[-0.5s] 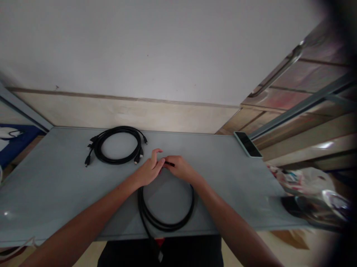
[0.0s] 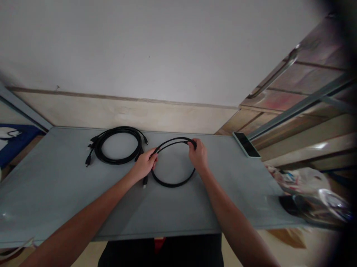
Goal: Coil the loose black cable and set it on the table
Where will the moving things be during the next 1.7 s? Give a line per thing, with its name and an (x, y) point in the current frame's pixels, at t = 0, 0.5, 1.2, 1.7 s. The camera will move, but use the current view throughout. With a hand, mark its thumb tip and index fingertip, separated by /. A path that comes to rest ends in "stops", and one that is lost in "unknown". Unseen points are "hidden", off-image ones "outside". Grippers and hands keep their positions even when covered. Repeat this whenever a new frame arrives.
loose black cable: (173, 162) (158, 167) (121, 144) (118, 144)
left hand: (158, 154)/(160, 151) (144, 147)/(148, 144) (111, 132)/(110, 133) (108, 138)/(106, 137)
right hand: (188, 143)/(188, 142) (171, 150)/(166, 141) (136, 131)/(138, 132) (136, 134)/(136, 131)

